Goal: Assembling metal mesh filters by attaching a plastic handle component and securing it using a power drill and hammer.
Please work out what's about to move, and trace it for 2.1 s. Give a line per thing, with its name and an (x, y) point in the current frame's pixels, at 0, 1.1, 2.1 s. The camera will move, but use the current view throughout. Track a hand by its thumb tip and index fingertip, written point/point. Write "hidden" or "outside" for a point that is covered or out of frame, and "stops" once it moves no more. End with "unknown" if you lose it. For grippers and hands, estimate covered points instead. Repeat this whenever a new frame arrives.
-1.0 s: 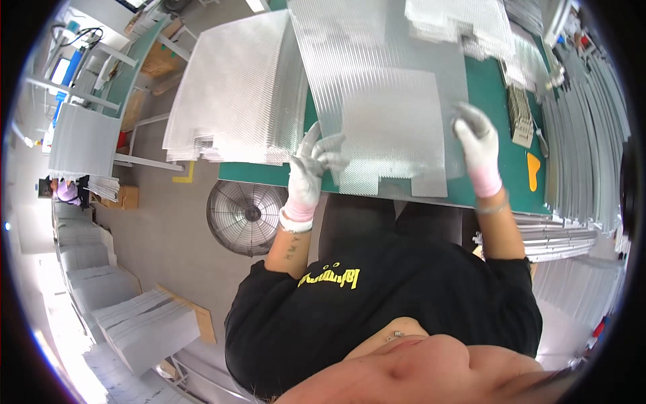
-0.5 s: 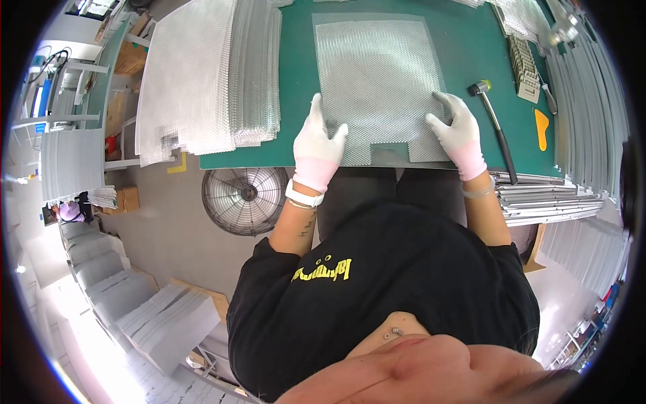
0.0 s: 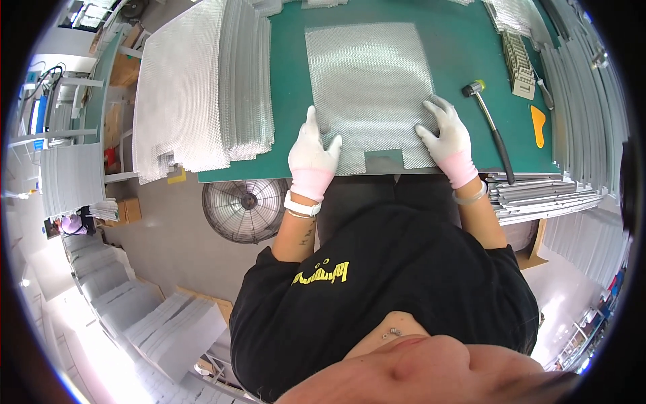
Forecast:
coarse silver mesh sheet: hidden outside (359, 67)
left hand: (338, 137)/(308, 106) (344, 128)/(328, 102) (335, 135)/(295, 110)
right hand: (420, 127)/(427, 101) outside (448, 120)/(467, 83)

